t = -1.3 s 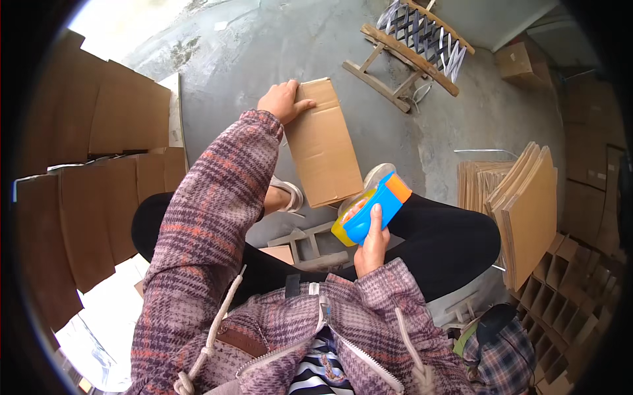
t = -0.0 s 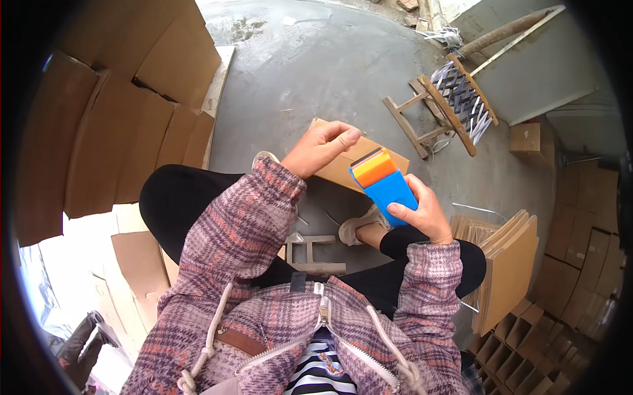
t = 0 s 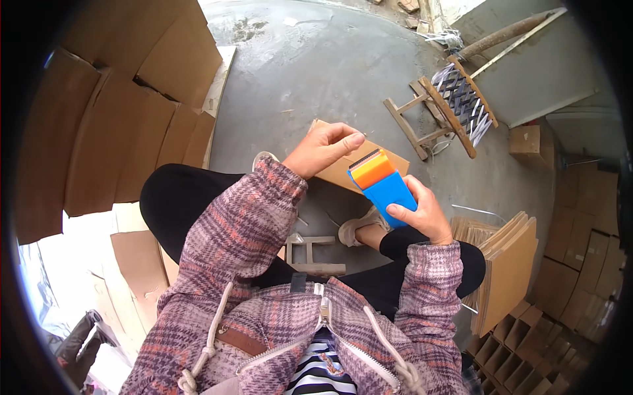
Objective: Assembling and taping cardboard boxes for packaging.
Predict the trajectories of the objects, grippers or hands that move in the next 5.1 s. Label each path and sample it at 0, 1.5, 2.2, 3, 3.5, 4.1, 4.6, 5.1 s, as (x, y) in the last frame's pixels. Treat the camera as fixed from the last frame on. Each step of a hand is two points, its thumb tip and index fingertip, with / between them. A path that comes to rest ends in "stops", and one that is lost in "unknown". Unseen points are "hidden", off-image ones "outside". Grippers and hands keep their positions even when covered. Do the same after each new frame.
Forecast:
blue, orange and yellow tape dispenser: (385, 190) (384, 166) (380, 165) (392, 170) (418, 184) (405, 183) (411, 189) (427, 199)
left hand: (349, 133)/(345, 130) (301, 133)/(303, 137) (322, 134)/(313, 131) (332, 144)/(313, 146) (330, 141)/(314, 147) (374, 151)/(370, 125) (370, 150)/(368, 127) (369, 152)/(368, 126)
right hand: (389, 207)/(395, 189) (372, 163)/(386, 160) (366, 161)/(383, 160) (375, 165)/(393, 166) (404, 178)/(420, 178) (395, 176)/(413, 178) (410, 183)/(419, 187) (430, 196)/(438, 194)

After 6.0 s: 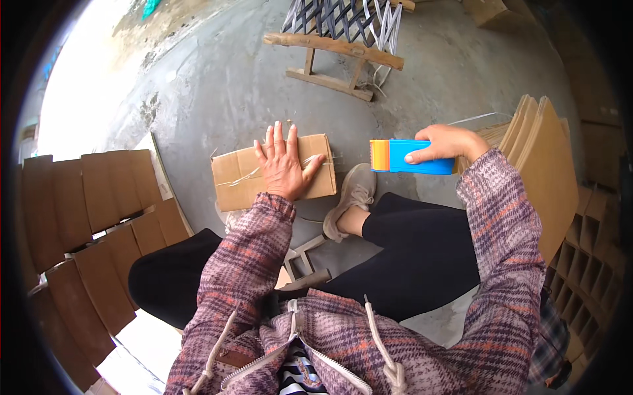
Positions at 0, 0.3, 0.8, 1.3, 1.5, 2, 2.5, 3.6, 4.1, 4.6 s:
taped brown cardboard box: (274, 172) (274, 172) (278, 171) (281, 170) (272, 173) (282, 172) (285, 179) (279, 172) (306, 167) (285, 163)
blue, orange and yellow tape dispenser: (413, 157) (380, 154) (363, 160) (365, 13) (345, 19) stops
left hand: (319, 157)/(291, 127) (317, 157)/(290, 128) (322, 155)/(295, 128) (315, 145)/(304, 126) (295, 144)/(288, 125) (232, 157)/(210, 146) (211, 159)/(230, 150) (221, 163)/(218, 154) (242, 159)/(257, 159) (215, 169)/(232, 165)
right hand: (408, 162)/(422, 154) (371, 158)/(391, 146) (349, 159)/(367, 150) (345, 22)/(374, 10) (321, 26)/(335, 2) (324, 118)/(337, 103) (343, 119)/(331, 116) (324, 123)/(337, 106) (354, 123)/(344, 125) (344, 108)/(326, 124)

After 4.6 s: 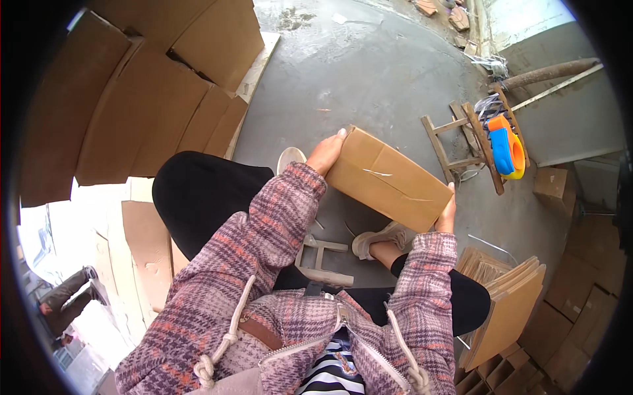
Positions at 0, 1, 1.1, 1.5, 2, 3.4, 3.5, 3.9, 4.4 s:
taped brown cardboard box: (388, 180) (238, 210) (239, 209) (254, 200) (175, 241) (191, 223) (198, 222) (210, 235) (275, 157)
left hand: (339, 132)/(344, 140) (170, 227)/(213, 204) (175, 227)/(211, 205) (199, 218)/(233, 208) (159, 282)/(173, 271) (185, 271)/(195, 258) (189, 268)/(200, 255) (195, 278)/(207, 265) (214, 219)/(208, 208)
right hand: (450, 183)/(428, 180) (352, 211)/(355, 125) (318, 195)/(318, 141) (278, 145)/(295, 136) (240, 238)/(247, 215) (214, 213)/(238, 194) (224, 204)/(250, 185) (217, 218)/(241, 203) (306, 130)/(321, 131)

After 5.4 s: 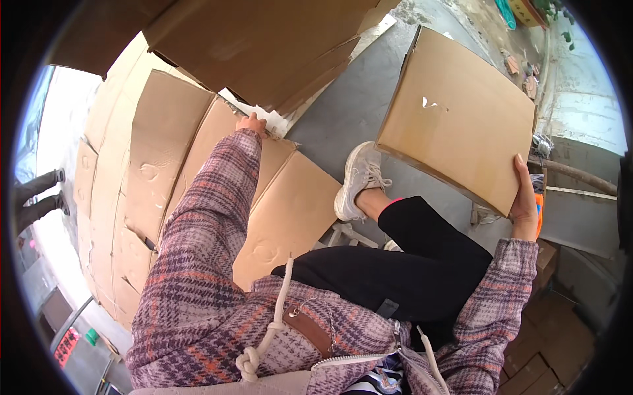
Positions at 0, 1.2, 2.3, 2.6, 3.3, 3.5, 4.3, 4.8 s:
taped brown cardboard box: (458, 120) (218, 140) hidden hidden hidden hidden hidden hidden
folding brown cardboard box: (501, 348) (501, 348) (469, 330) (473, 342) (486, 350) (478, 361) (523, 256) (429, 206)
large creased cardboard sheet: (213, 178) (248, 193) stops
left hand: (263, 139)/(262, 127) (185, 179)/(193, 177) (498, 327)/(498, 320) (476, 320)/(476, 313) (487, 330)/(500, 316) (481, 345)/(491, 331) (512, 268)/(544, 186) (441, 183)/(429, 154)
right hand: (518, 156)/(502, 150) (329, 166)/(326, 143) (435, 371)/(430, 373) (427, 374)/(424, 375) outside outside (468, 319)/(470, 309) (408, 270)/(402, 273)

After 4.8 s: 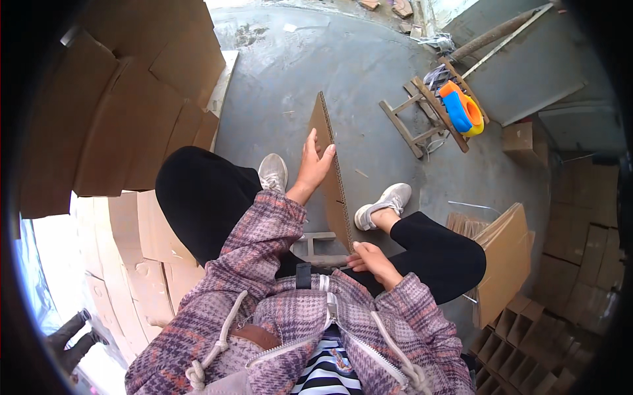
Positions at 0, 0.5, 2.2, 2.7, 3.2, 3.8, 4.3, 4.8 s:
folding brown cardboard box: (332, 173) (325, 169) (340, 122) (341, 121) (340, 129) (343, 132) (350, 129) (343, 137)
left hand: (332, 147)/(312, 132) (313, 152)/(296, 124) (291, 104)/(289, 96) (305, 112)/(301, 91) (298, 120)/(282, 106) (299, 137)/(280, 134) (338, 121)/(335, 86) (316, 156)/(325, 130)
right hand: (359, 239)/(360, 244) (335, 177)/(342, 163) (367, 131)/(389, 126) (347, 154)/(351, 141) (359, 151)/(379, 146) (369, 161)/(378, 149) (365, 144)/(379, 143) (363, 147)/(390, 133)

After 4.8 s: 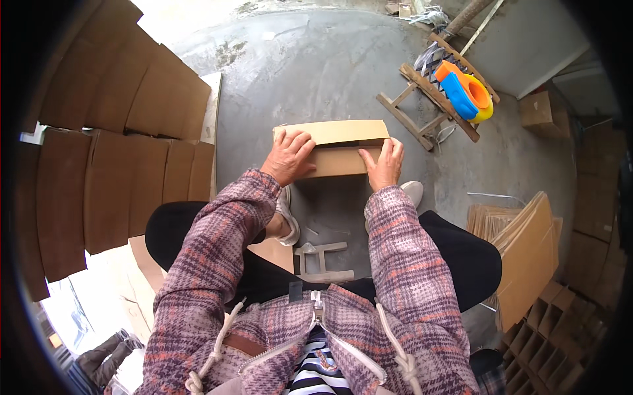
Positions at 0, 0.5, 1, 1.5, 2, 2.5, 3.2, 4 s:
folding brown cardboard box: (331, 148) (331, 147) (332, 155) (343, 163) (336, 167) (332, 170) (354, 178) (356, 178)
left hand: (311, 169)/(314, 141) (305, 151)/(291, 126) (303, 168)/(280, 164) (331, 178)/(326, 152) (342, 199)/(340, 173) (337, 234)/(338, 182) (350, 238)/(359, 198) (374, 211)/(363, 168)
right hand: (361, 151)/(388, 131) (365, 148)/(379, 134) (376, 129)/(379, 119) (375, 134)/(382, 122) (349, 122)/(350, 114) (343, 119)/(340, 114) (362, 124)/(364, 123) (362, 125)/(368, 127)

